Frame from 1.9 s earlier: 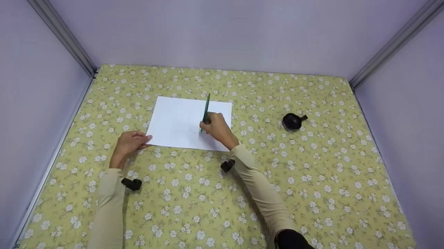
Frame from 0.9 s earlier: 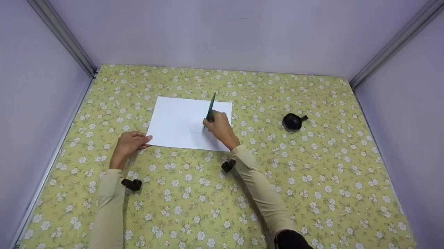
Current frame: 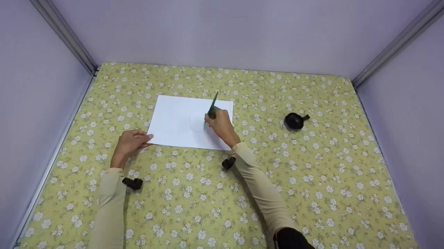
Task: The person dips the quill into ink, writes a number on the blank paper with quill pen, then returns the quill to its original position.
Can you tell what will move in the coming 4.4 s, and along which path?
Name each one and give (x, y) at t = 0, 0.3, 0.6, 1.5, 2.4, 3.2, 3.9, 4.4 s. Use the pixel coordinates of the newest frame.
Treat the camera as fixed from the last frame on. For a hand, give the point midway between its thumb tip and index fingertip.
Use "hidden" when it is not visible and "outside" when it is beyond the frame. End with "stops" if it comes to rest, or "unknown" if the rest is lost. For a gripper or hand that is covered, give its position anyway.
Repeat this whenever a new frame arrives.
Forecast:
green feather quill pen: (212, 109) (211, 108) (210, 108) (204, 107) (198, 109) (197, 109) (210, 104) (222, 106)
right hand: (207, 116) (205, 115) (205, 114) (200, 113) (193, 116) (192, 117) (201, 108) (213, 106)

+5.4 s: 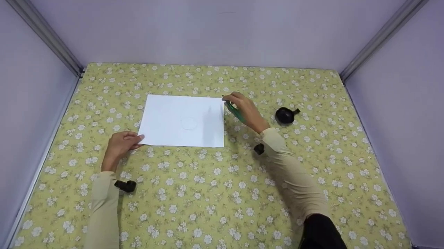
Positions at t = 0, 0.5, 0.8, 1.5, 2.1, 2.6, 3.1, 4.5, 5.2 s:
green feather quill pen: (234, 111) (244, 109) (249, 112) (269, 116) (284, 119) (298, 121) (305, 125) (304, 134) (304, 134)
right hand: (224, 101) (236, 102) (240, 103) (262, 105) (280, 108) (293, 108) (300, 115) (300, 122) (301, 124)

